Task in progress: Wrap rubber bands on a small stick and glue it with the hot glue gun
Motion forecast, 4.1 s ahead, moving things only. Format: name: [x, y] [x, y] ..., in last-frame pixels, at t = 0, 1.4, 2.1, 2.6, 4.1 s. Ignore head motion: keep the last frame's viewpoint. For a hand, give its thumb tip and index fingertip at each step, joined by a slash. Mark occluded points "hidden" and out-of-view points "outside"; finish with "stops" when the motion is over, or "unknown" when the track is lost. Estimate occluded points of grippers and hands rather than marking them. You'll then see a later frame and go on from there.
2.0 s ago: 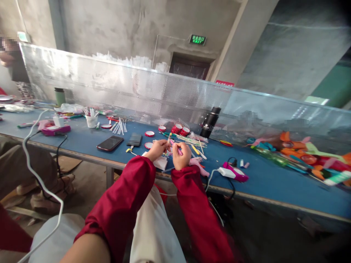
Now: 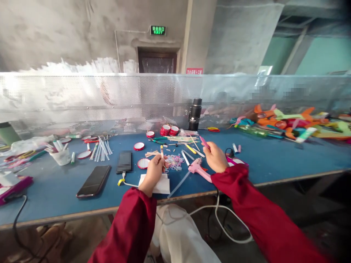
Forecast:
pink marker pen: [205, 143] [192, 145] [187, 155] stops
right hand: [204, 147]/[202, 146] [192, 147]/[192, 151] [185, 153]/[190, 156] [204, 150]/[204, 153] [194, 154]/[195, 155]

